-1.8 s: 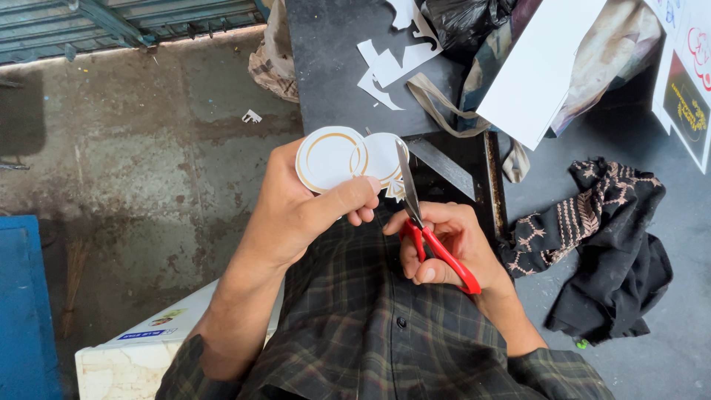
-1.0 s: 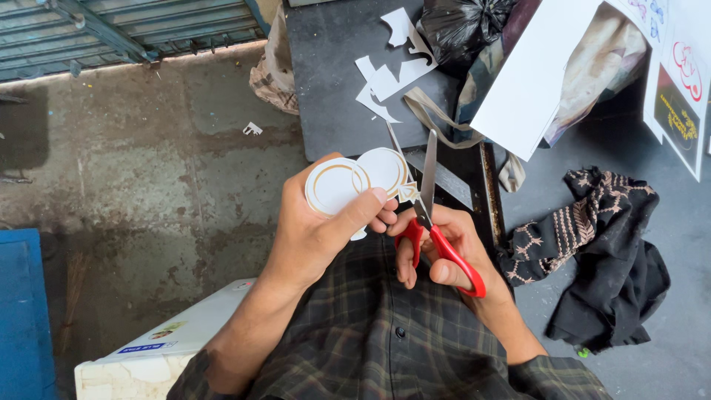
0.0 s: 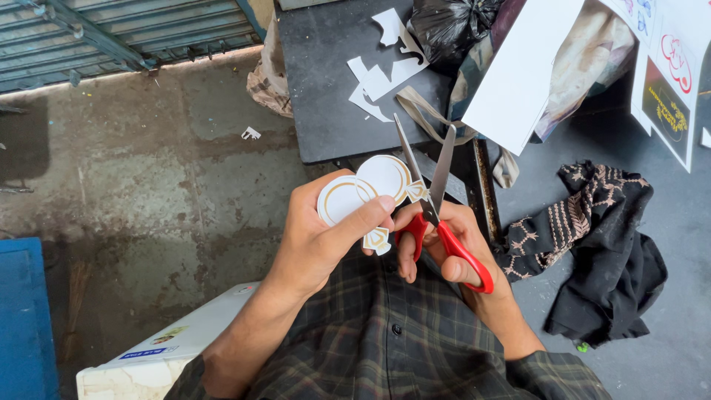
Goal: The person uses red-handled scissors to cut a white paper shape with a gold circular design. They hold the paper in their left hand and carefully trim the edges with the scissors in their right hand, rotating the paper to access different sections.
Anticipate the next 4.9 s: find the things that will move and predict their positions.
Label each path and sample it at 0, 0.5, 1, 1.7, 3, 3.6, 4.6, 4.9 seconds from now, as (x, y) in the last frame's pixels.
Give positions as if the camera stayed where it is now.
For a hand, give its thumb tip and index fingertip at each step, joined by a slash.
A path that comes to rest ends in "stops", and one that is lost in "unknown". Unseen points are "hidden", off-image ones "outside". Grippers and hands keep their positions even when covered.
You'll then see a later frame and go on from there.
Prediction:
red-handled scissors: (433, 219) (437, 213) (438, 208) (432, 207) (395, 227) (445, 158) (453, 155) (431, 202)
white paper cutout with gold rings: (369, 196) (379, 206) (392, 215) (400, 222) (323, 193) (351, 202) (348, 204) (353, 209)
left hand: (383, 204)/(381, 207) (395, 211)/(404, 204) (407, 215)/(420, 218) (413, 219)/(419, 240) (346, 202)/(344, 194) (371, 193)/(368, 192) (356, 190)/(351, 189) (374, 201)/(356, 174)
right hand: (453, 270)/(395, 227) (453, 266)/(400, 217) (453, 263)/(407, 217) (420, 247)/(406, 208) (410, 278)/(377, 235) (403, 188)/(421, 160) (416, 194)/(418, 165) (427, 236)/(403, 213)

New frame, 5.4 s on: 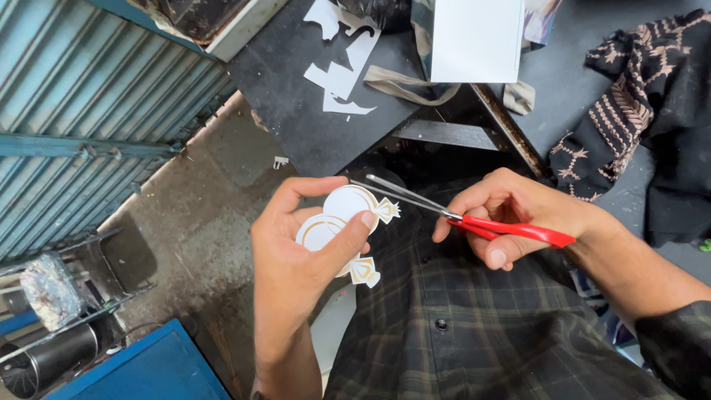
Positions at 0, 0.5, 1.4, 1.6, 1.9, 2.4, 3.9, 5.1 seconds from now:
red-handled scissors: (458, 218) (450, 232) (445, 233) (443, 233) (443, 231) (447, 233) (445, 230) (447, 243)
white paper cutout with gold rings: (342, 227) (352, 232) (352, 234) (351, 233) (352, 231) (353, 231) (353, 230) (330, 215)
left hand: (368, 218)/(344, 187) (379, 227)/(349, 195) (379, 227)/(348, 195) (379, 227)/(348, 195) (380, 226)/(349, 194) (381, 226)/(354, 193) (381, 224)/(350, 193) (350, 208)/(349, 176)
right hand: (495, 265)/(446, 241) (490, 284)/(437, 251) (481, 283)/(431, 252) (480, 284)/(431, 251) (477, 284)/(431, 250) (486, 285)/(436, 252) (478, 283)/(432, 248) (471, 295)/(432, 259)

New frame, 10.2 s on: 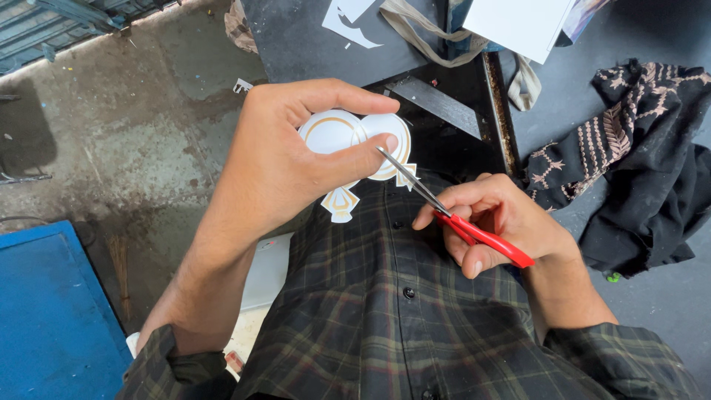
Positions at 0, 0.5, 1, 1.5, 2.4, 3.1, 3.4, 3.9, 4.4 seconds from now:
red-handled scissors: (448, 214) (447, 215) (444, 213) (444, 212) (479, 188) (502, 97) (476, 122) (427, 173) (426, 173)
white paper cutout with gold rings: (358, 149) (358, 150) (354, 150) (355, 152) (347, 145) (353, 151) (345, 147) (336, 140) (338, 138)
left hand: (389, 145)/(391, 110) (388, 148)/(393, 111) (386, 147)/(387, 110) (385, 147)/(386, 111) (377, 138)/(369, 94) (377, 136)/(363, 104) (368, 130)/(352, 100) (358, 118)/(337, 87) (360, 119)/(340, 89)
right hand: (468, 275)/(422, 226) (480, 277)/(422, 226) (488, 273)/(421, 222) (490, 270)/(423, 217) (508, 249)/(437, 196) (430, 156)/(450, 104) (461, 168)/(430, 138) (447, 231)/(395, 195) (442, 234)/(395, 195)

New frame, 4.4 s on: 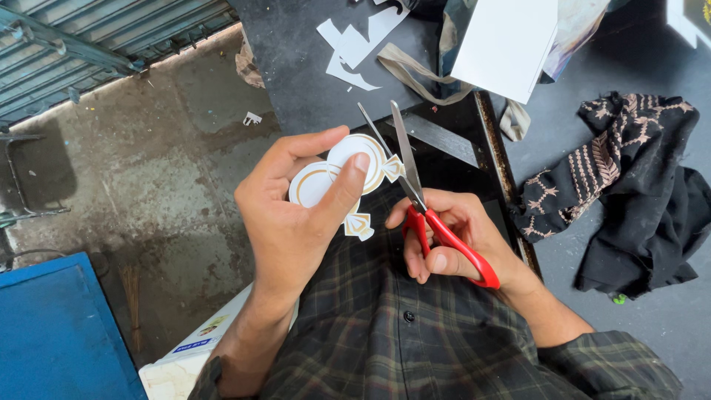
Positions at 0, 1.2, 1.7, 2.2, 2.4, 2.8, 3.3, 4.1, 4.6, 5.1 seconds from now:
red-handled scissors: (421, 206) (422, 209) (427, 235) (425, 241) (426, 241) (425, 241) (425, 240) (422, 240) (420, 239) (441, 207)
white paper cutout with gold rings: (340, 178) (340, 179) (337, 184) (341, 193) (342, 193) (342, 194) (344, 193) (343, 193) (341, 192) (333, 183)
left hand: (359, 161)/(341, 134) (359, 163)/(342, 135) (362, 176)/(358, 139) (367, 186)/(370, 151) (367, 187)/(370, 152) (366, 188)/(369, 154) (366, 185)/(369, 152) (366, 186)/(369, 153) (364, 185)/(367, 152) (358, 175)/(354, 140)
right hand: (435, 264)/(395, 224) (449, 270)/(394, 226) (471, 296)/(401, 255) (471, 301)/(400, 259) (475, 303)/(399, 259) (468, 309)/(399, 257) (470, 302)/(399, 256) (473, 300)/(396, 256) (468, 301)/(396, 255) (465, 260)/(406, 218)

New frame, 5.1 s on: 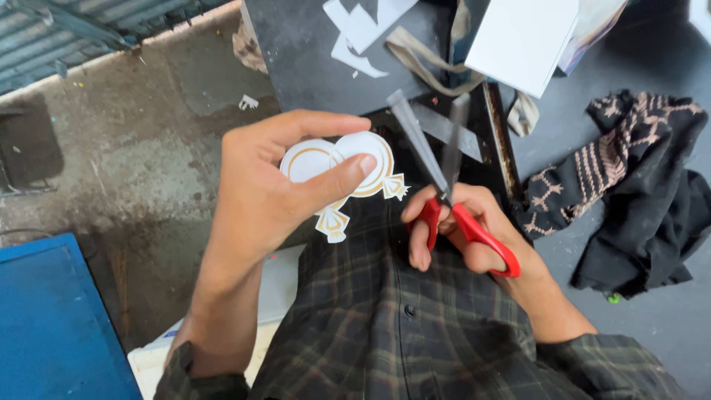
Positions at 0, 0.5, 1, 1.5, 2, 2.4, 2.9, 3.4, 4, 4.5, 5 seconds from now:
red-handled scissors: (448, 200) (481, 141) (489, 141) (479, 133) (493, 124) (479, 114) (480, 116) (451, 219) (430, 231) stops
white paper cutout with gold rings: (339, 172) (354, 182) (341, 182) (343, 183) (339, 185) (360, 188) (373, 199) (342, 187) (348, 201) stops
left hand: (366, 165)/(361, 128) (380, 172)/(370, 134) (366, 171)/(353, 136) (368, 172)/(353, 142) (357, 171)/(344, 143) (363, 173)/(351, 148) (371, 179)/(352, 157) (355, 175)/(350, 137) (369, 192)/(367, 155) stops
right hand: (473, 255)/(410, 211) (420, 199)/(436, 147) (424, 199)/(444, 149) (415, 195)/(430, 141) (432, 172)/(445, 130) (432, 158)/(442, 125) (445, 161)/(436, 129) (468, 278)/(426, 236) (460, 288)/(411, 248) (463, 291)/(409, 249) (464, 294)/(408, 251)

